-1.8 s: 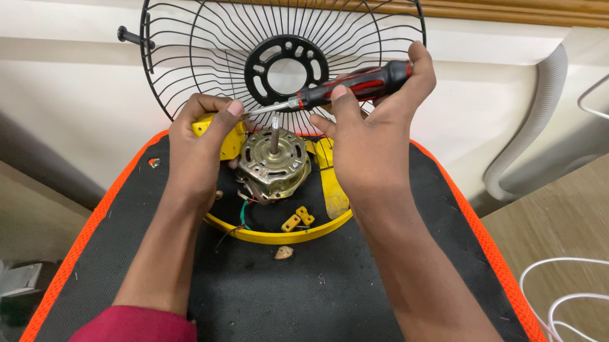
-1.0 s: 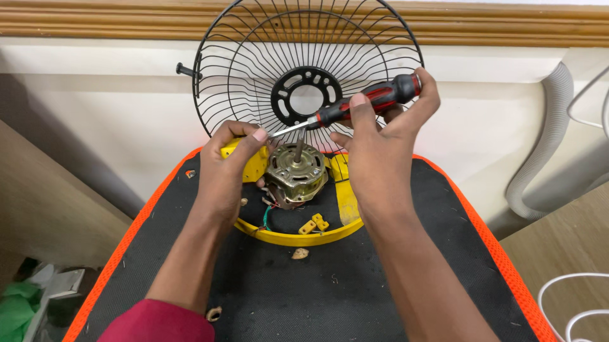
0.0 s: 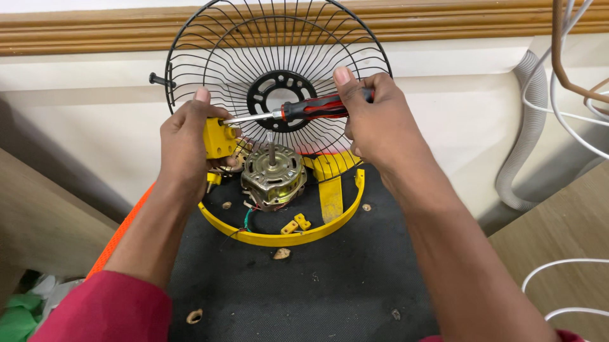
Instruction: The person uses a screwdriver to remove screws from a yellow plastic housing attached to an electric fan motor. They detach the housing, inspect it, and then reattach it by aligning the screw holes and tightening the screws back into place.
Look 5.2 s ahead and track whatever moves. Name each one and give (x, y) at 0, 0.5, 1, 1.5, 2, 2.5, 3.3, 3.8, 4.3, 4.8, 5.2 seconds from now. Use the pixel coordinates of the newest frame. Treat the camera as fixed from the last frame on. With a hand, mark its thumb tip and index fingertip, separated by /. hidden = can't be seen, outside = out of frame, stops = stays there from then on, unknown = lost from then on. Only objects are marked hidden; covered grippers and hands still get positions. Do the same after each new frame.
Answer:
red and black screwdriver: (304, 109) (308, 117) (302, 116) (302, 114) (297, 116) (307, 114) (303, 123) (304, 123) (302, 125) (301, 150) (304, 156)
yellow housing cover with round socket: (220, 138) (223, 145) (221, 151) (226, 160) (224, 159) (225, 161) (224, 162) (223, 163) (222, 162) (226, 173) (228, 174)
yellow housing base half: (208, 141) (212, 148) (209, 155) (215, 164) (213, 164) (214, 166) (213, 167) (212, 167) (211, 166) (216, 177) (218, 177)
left hand: (202, 94)/(224, 119) (205, 101)/(228, 126) (198, 110)/(221, 131) (199, 123)/(219, 136) (199, 124)/(218, 136) (201, 127)/(217, 139) (203, 127)/(217, 140) (201, 128)/(217, 141) (200, 128)/(217, 138) (214, 135)/(225, 148) (219, 137)/(228, 147)
right hand: (339, 71)/(347, 98) (340, 77)/(351, 121) (328, 82)/(334, 99) (326, 98)/(341, 77) (326, 100)/(320, 96) (321, 86)/(330, 74) (320, 100)/(320, 106) (321, 106)/(323, 104) (323, 104)/(327, 103) (334, 129)/(342, 133) (339, 142)/(340, 148)

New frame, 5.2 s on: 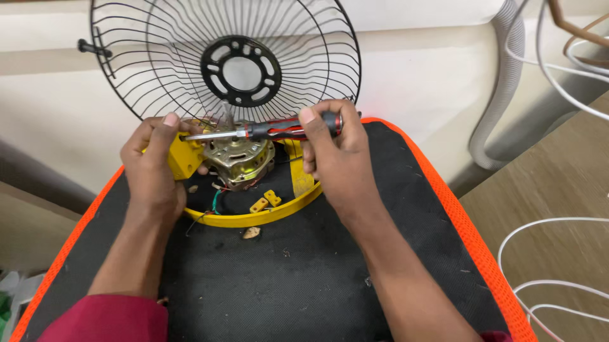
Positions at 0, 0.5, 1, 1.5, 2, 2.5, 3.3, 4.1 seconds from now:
red and black screwdriver: (268, 130) (277, 145) (280, 148) (280, 150) (278, 149) (277, 176) (273, 172) (271, 163)
yellow housing cover with round socket: (187, 156) (190, 157) (192, 159) (195, 162) (193, 162) (197, 188) (184, 187) (175, 178)
yellow housing base half: (175, 160) (179, 160) (182, 162) (185, 166) (182, 166) (188, 191) (172, 189) (164, 179)
left hand: (171, 114)/(184, 125) (180, 117)/(190, 127) (185, 120)/(194, 132) (185, 124)/(196, 134) (183, 123)/(194, 136) (190, 149)/(202, 161) (177, 146)/(190, 159) (170, 131)/(187, 140)
right hand: (305, 112)/(308, 119) (319, 139)/(319, 137) (323, 135)/(316, 145) (321, 141)/(316, 148) (320, 148)/(323, 138) (316, 166)/(314, 164) (313, 168)/(318, 152) (308, 160)/(311, 146)

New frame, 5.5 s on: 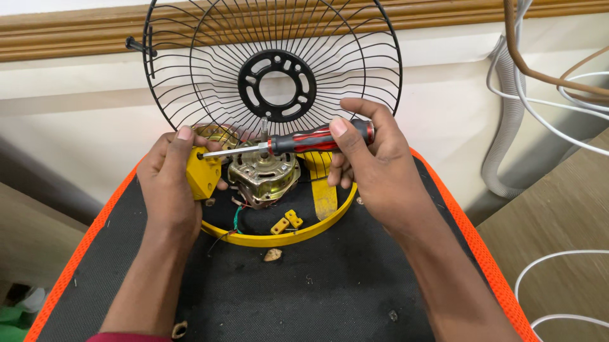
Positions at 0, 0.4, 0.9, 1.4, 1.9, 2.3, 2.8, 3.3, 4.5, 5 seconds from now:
left hand: (182, 129)/(204, 142) (191, 130)/(209, 142) (193, 131)/(212, 142) (195, 130)/(218, 145) (190, 126)/(214, 140) (187, 123)/(210, 138) (183, 129)/(206, 142) stops
right hand: (336, 123)/(339, 108) (344, 117)/(338, 136) (339, 115)/(341, 141) (342, 121)/(360, 120) (347, 119)/(341, 141) (346, 131)/(342, 139) (341, 118)/(341, 140) (336, 131)/(343, 130) (322, 138)/(330, 128) (322, 127)/(326, 128)

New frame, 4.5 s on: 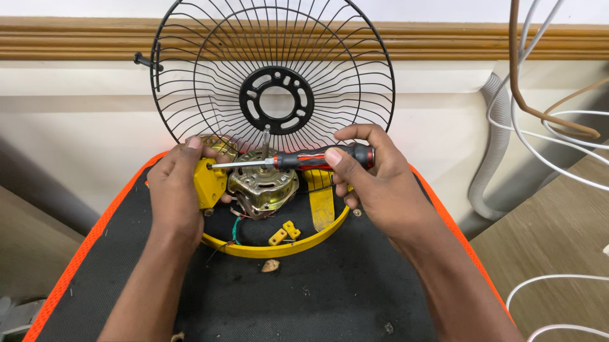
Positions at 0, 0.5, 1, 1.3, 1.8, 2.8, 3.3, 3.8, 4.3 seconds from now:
right hand: (330, 154)/(336, 145) (332, 144)/(333, 145) (330, 139)/(333, 148) (339, 134)/(333, 153) (341, 142)/(337, 157) (341, 156)/(337, 173) (336, 149)/(334, 158) (330, 149)/(328, 154) (329, 149)/(328, 146)

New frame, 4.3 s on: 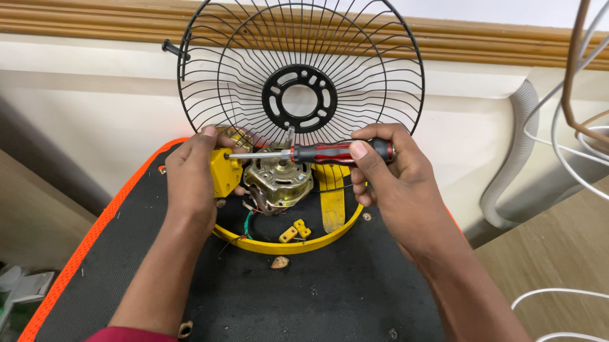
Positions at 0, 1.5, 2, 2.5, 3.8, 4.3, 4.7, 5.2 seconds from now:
red and black screwdriver: (316, 153) (322, 155) (318, 157) (313, 162) (317, 166) (315, 167) (359, 157) (321, 193)
left hand: (210, 128)/(232, 144) (225, 124)/(242, 139) (210, 118)/(234, 142) (210, 120)/(234, 145) (216, 129)/(236, 148) (217, 127)/(234, 146) (210, 123)/(232, 136) (177, 115)/(218, 134)
right hand: (356, 148)/(354, 145) (352, 160)/(354, 145) (350, 162)/(352, 154) (356, 147)/(351, 156) (353, 147)/(348, 166) (361, 153)/(353, 163) (411, 158)/(400, 159) (358, 209)/(353, 198)

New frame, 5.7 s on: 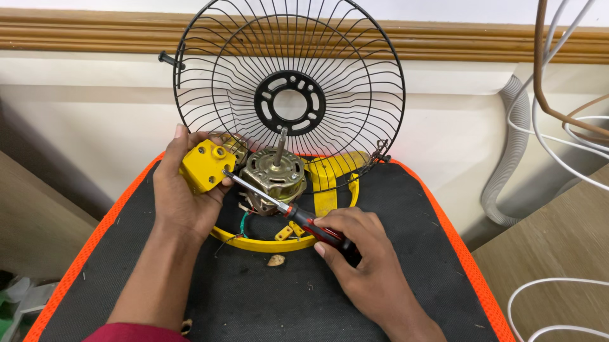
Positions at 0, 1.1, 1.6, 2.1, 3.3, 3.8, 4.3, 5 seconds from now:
red and black screwdriver: (300, 217) (281, 259) (270, 258) stops
yellow housing cover with round socket: (208, 163) (217, 153) (211, 160) (234, 139) (247, 117) (248, 132) (237, 133) (235, 145)
yellow housing base half: (200, 172) (207, 163) (201, 172) (220, 150) (213, 142) (208, 143) (201, 141) (197, 137)
left hand: (176, 127)/(205, 139) (186, 124)/(213, 122) (190, 135)/(208, 128) (200, 128)/(223, 117) (178, 125)/(215, 117) (175, 118)/(223, 109) (165, 127)/(207, 112) (158, 127)/(196, 105)
right hand: (318, 250)/(318, 225) (301, 269)/(299, 254) (215, 177)/(213, 144) (217, 139)/(241, 113) (241, 103)/(249, 100) (259, 118)/(242, 102) (219, 154)/(250, 101) (214, 169)/(239, 120)

